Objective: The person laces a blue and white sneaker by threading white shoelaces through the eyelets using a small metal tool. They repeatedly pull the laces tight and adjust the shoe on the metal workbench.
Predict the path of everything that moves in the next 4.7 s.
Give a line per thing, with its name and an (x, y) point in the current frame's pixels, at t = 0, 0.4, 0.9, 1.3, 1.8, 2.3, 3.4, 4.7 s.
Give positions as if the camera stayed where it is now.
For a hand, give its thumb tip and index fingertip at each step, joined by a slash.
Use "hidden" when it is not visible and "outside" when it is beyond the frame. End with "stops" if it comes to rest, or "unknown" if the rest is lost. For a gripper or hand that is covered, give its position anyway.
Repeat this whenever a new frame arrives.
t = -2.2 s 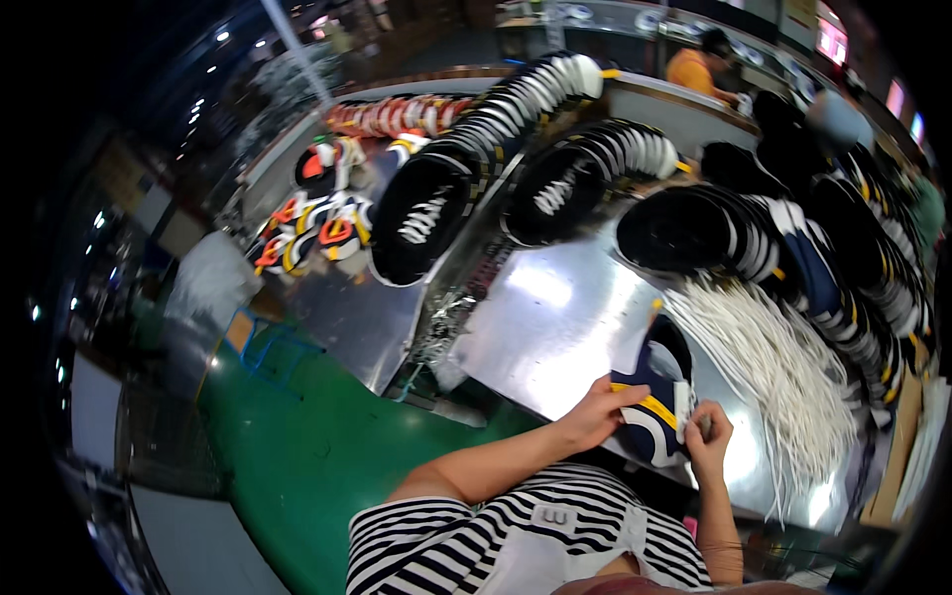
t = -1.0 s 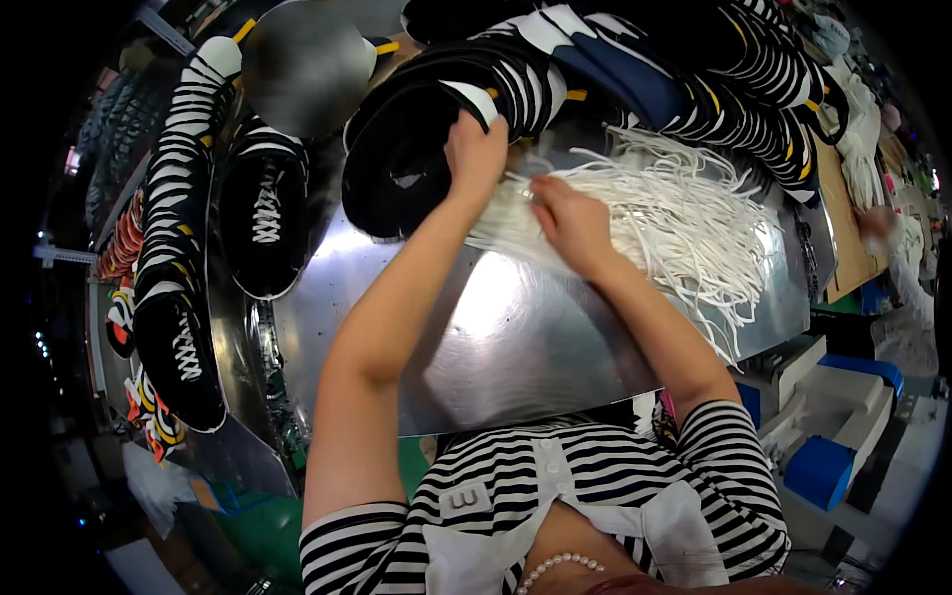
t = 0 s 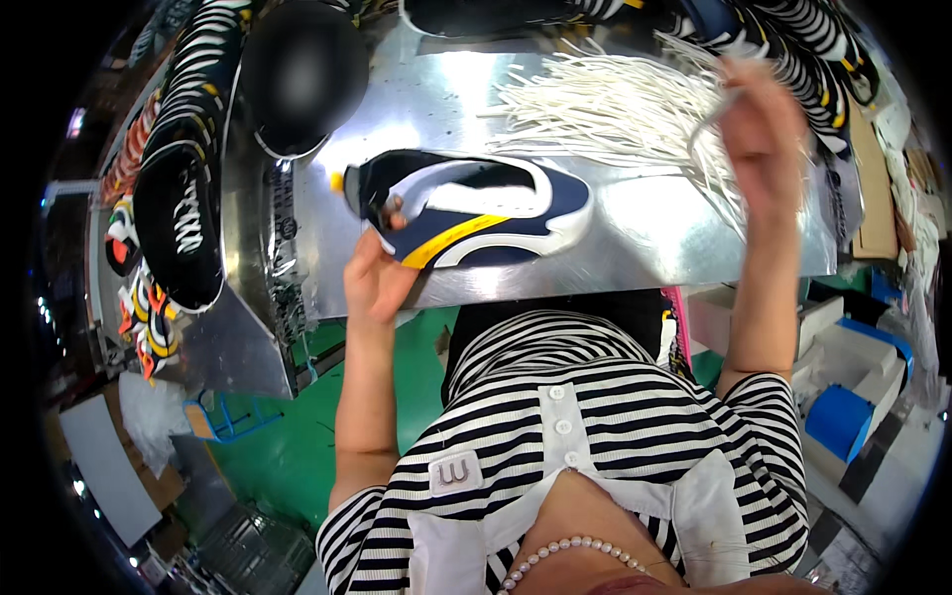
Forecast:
navy and white sneaker upper: (473, 205) (531, 206) (518, 197) (542, 182) (543, 189) (555, 183) (535, 204) (562, 211)
white shoelace: (699, 141) (597, 300) (563, 211) (575, 199) (565, 217) (563, 224) (553, 240) (587, 230)
small metal lacing hook tool: (652, 157) (691, 217) (590, 181) (605, 199) (605, 221) (602, 201) (661, 155) (609, 186)
left hand: (363, 235)/(390, 195) (419, 244)/(408, 211) (517, 153)/(548, 186) (537, 151)/(569, 169) (552, 185)/(553, 192) (558, 184)/(567, 195) (543, 183)/(551, 197) (540, 217)/(532, 196)
right hand: (768, 106)/(749, 88) (680, 224)/(668, 212) (563, 176)/(557, 178) (575, 196)/(569, 199) (580, 228)/(585, 211) (599, 204)/(604, 196) (619, 188)/(627, 152) (578, 194)/(575, 178)

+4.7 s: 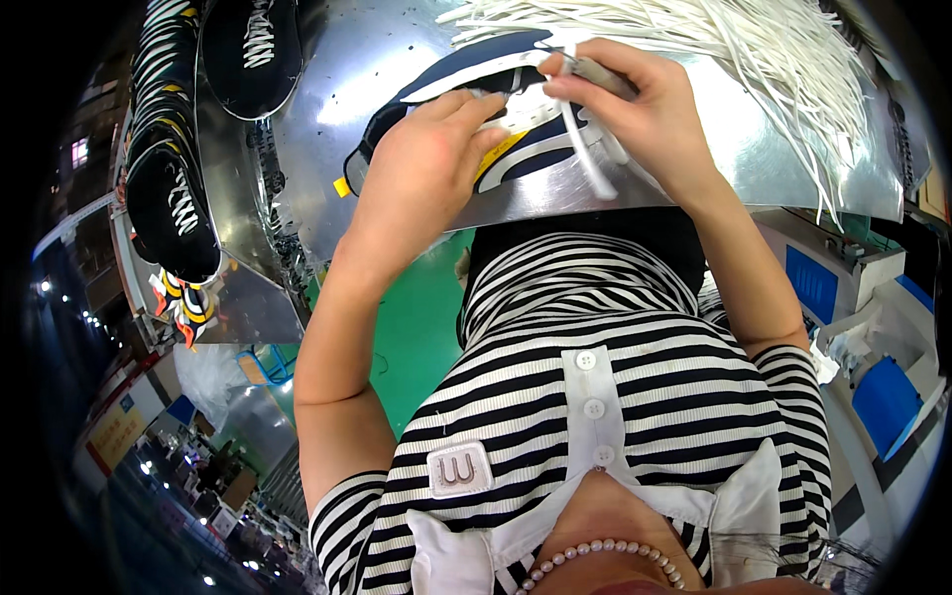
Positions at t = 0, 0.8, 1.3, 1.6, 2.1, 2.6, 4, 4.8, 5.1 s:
navy and white sneaker upper: (491, 112) (502, 103) (500, 104) (508, 109) (507, 123) (496, 138) (577, 90) stops
white shoelace: (576, 134) (566, 76) (564, 83) (550, 107) (586, 186) (574, 198) (623, 103) (687, 141) (623, 94)
small metal lacing hook tool: (598, 74) (596, 120) (563, 106) (572, 110) (688, 61) (649, 78) (703, 103) (778, 142) (661, 105)
left hand: (508, 124)/(500, 100) (548, 94)/(525, 102) (535, 123)/(532, 89) (545, 137)/(550, 104) (538, 166)/(545, 151) (544, 153)/(542, 163) (584, 59)/(582, 49) (594, 58)/(590, 102) (608, 78)/(598, 88)
right hand: (555, 89)/(552, 70) (598, 120)/(603, 121) (568, 111)/(580, 106) (572, 127)/(585, 116) (653, 85)/(664, 57) (590, 91)/(622, 57) (663, 91)/(658, 71) (738, 128)/(711, 82) (627, 102)/(635, 77)

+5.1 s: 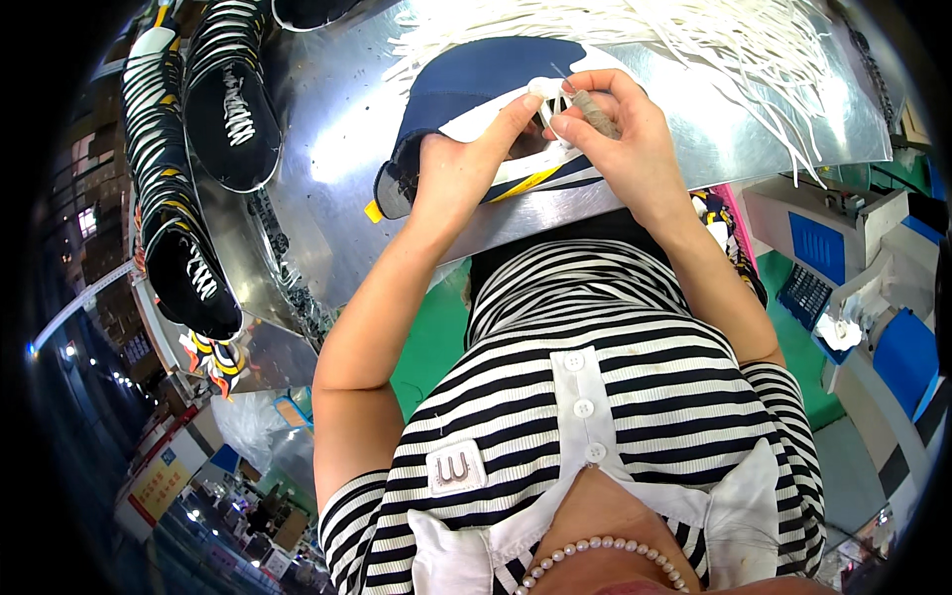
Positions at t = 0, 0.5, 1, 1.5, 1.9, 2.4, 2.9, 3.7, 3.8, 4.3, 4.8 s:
navy and white sneaker upper: (509, 126) (506, 129) (503, 139) (502, 136) (498, 141) (490, 142) (484, 144) (502, 145) (500, 143) (496, 156) (488, 167)
white shoelace: (553, 112) (552, 125) (559, 146) (558, 151) (544, 145) (551, 147) (338, 162) (541, 130) (537, 126) (520, 188) (520, 194)
small metal lacing hook tool: (592, 112) (594, 114) (584, 127) (566, 122) (541, 121) (536, 69) (546, 109) (558, 174) (559, 174) (545, 164) (527, 163)
left hand: (532, 102)/(532, 111) (523, 105)/(515, 114) (537, 121)/(524, 108) (527, 129)/(520, 121) (528, 134)/(522, 122) (527, 135)/(510, 106) (138, 360)/(127, 305) (524, 174)/(494, 158) (530, 179)/(504, 165) (532, 196)/(511, 185) (528, 208)/(507, 202)
right hand: (556, 119)/(564, 91) (561, 121)/(565, 95) (578, 132)/(585, 117) (570, 126)/(572, 120) (550, 125)/(560, 122) (539, 79)/(538, 67) (540, 63)/(549, 57) (565, 181)/(570, 173) (566, 183)/(574, 174) (541, 159)/(530, 141) (523, 174)/(504, 158)

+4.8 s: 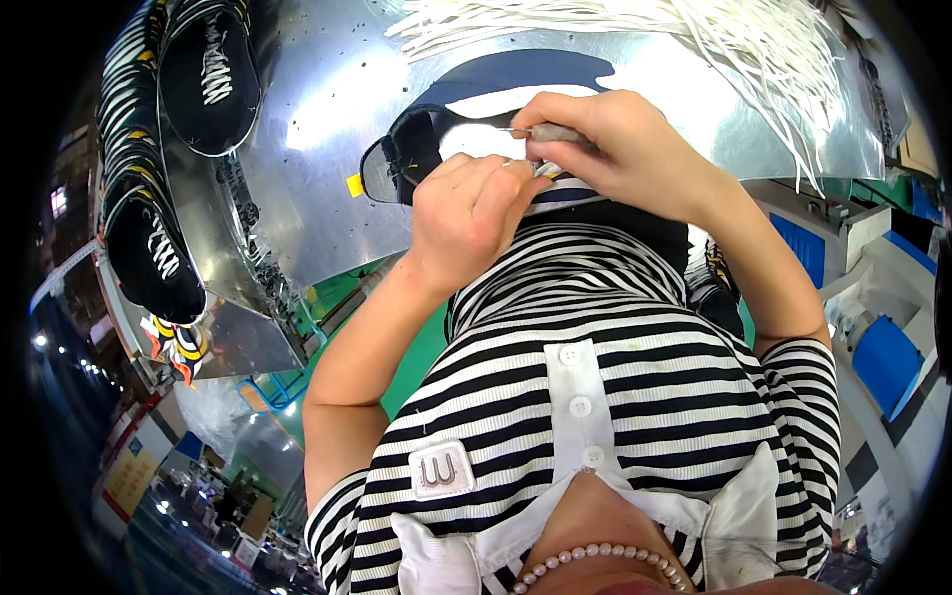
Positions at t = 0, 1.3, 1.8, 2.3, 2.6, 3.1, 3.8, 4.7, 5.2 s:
navy and white sneaker upper: (506, 134) (531, 155) (519, 158) (515, 151) (526, 132) (530, 111) (512, 66) (519, 86) (518, 89)
white shoelace: (538, 167) (600, 152) (573, 163) (568, 154) (555, 142) (583, 109) (583, 97) (574, 73) (573, 74)
small metal lacing hook tool: (552, 134) (742, 26) (587, 98) (592, 131) (610, 125) (637, 116) (608, 243) (620, 68) (617, 84)
left hand: (540, 183)/(525, 174) (553, 204)/(540, 185) (550, 139)/(507, 106) (532, 134)/(503, 90) (535, 134)/(521, 89) (524, 94)/(498, 46) (544, 98)/(527, 78) (550, 109)/(538, 88) (575, 117)/(537, 103)
right hand: (546, 146)/(527, 126) (668, 64)/(654, 37) (553, 113)/(548, 93) (592, 137)/(597, 122) (567, 123)/(577, 109) (603, 126)/(632, 112) (603, 244)/(605, 233) (585, 68)/(588, 49) (587, 82)/(602, 50)

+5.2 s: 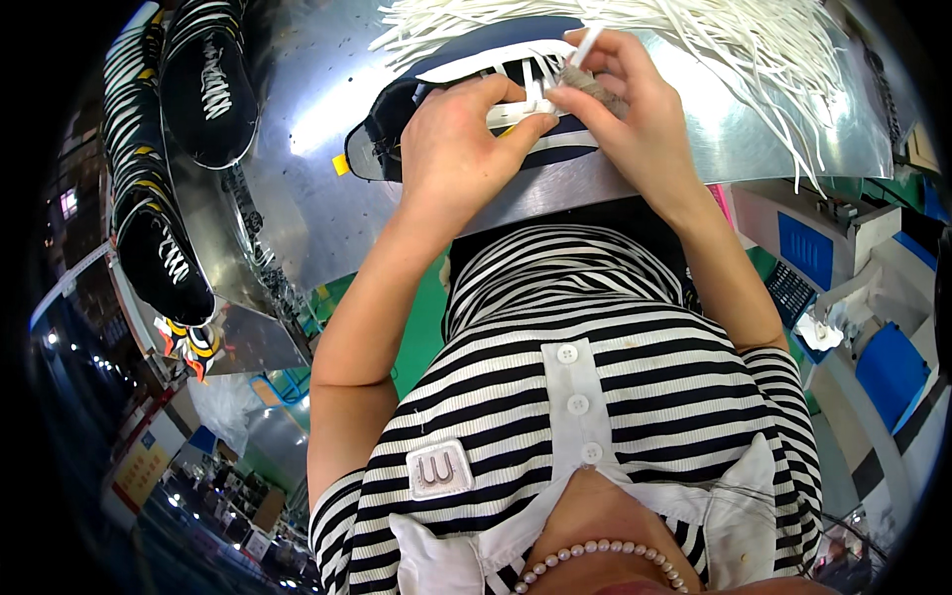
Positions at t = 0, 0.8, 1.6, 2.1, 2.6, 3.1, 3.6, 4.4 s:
navy and white sneaker upper: (494, 98) (493, 105) (494, 117) (499, 129) (496, 128) (484, 137) (490, 128) (481, 127)
white shoelace: (544, 80) (551, 95) (553, 131) (544, 127) (545, 130) (521, 139) (532, 129) (512, 138)
small metal lacing hook tool: (591, 88) hidden (580, 54) (574, 73) (576, 106) (558, 106) (541, 106) hidden
left hand: (551, 123)/(515, 110) (548, 150)/(538, 135) (533, 157)/(526, 144) (527, 118)/(474, 76) (523, 114)/(483, 86) (496, 122)/(468, 93) (508, 114)/(463, 92) (490, 119)/(468, 89)
right hand: (559, 87)/(574, 53) (555, 121)/(569, 113) (565, 51)/(555, 35) (538, 93)/(538, 83) (570, 112)/(577, 102) (537, 119)/(540, 103) (552, 109)/(561, 112) (508, 98)/(518, 75)

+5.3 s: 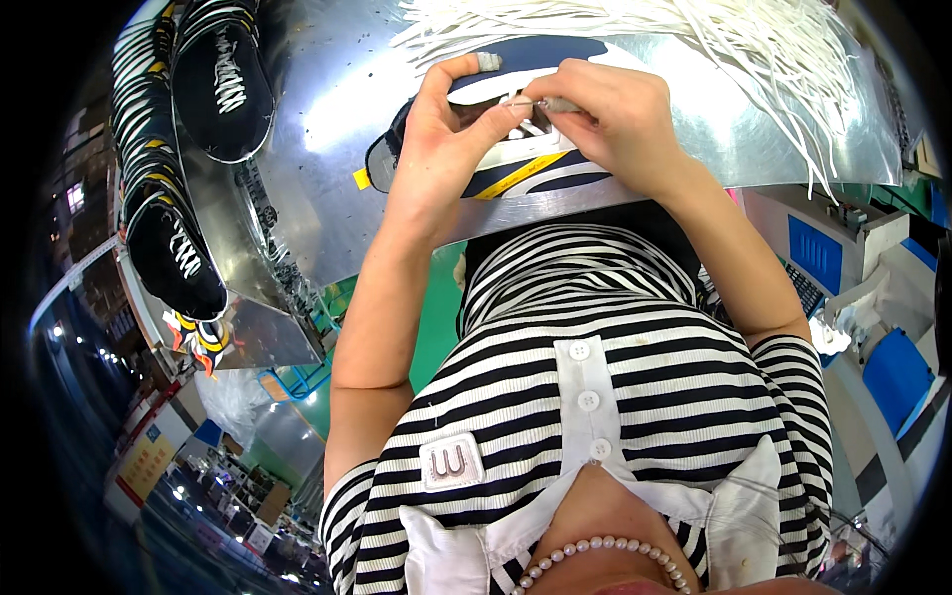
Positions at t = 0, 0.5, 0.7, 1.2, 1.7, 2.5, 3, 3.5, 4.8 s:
navy and white sneaker upper: (509, 119) (515, 102) (510, 109) (509, 116) (519, 101) (515, 128) (474, 161) (208, 142) (199, 97)
white shoelace: (533, 122) (552, 93) (556, 100) (548, 90) (562, 85) (555, 114) (528, 128) (215, 138) (194, 100)
small metal lacing hook tool: (555, 104) (623, 157) (663, 155) (596, 112) (587, 143) (601, 47) (592, 65) (508, 10) (357, 316)
left hand: (519, 101)/(492, 68) (505, 114)/(452, 64) (515, 164)/(493, 118) (541, 138)/(508, 114) (548, 133)/(515, 109) (531, 169)/(515, 145) (453, 228)/(441, 189) (266, 44)/(235, 58) (299, 69)/(286, 90)
right hand: (553, 104)/(535, 92) (580, 156)/(571, 138) (620, 157)/(608, 151) (545, 112)/(547, 114) (587, 150)/(599, 147) (590, 54)/(600, 38) (580, 82)/(582, 66) (509, 20)/(502, 3) (372, 404)/(347, 380)

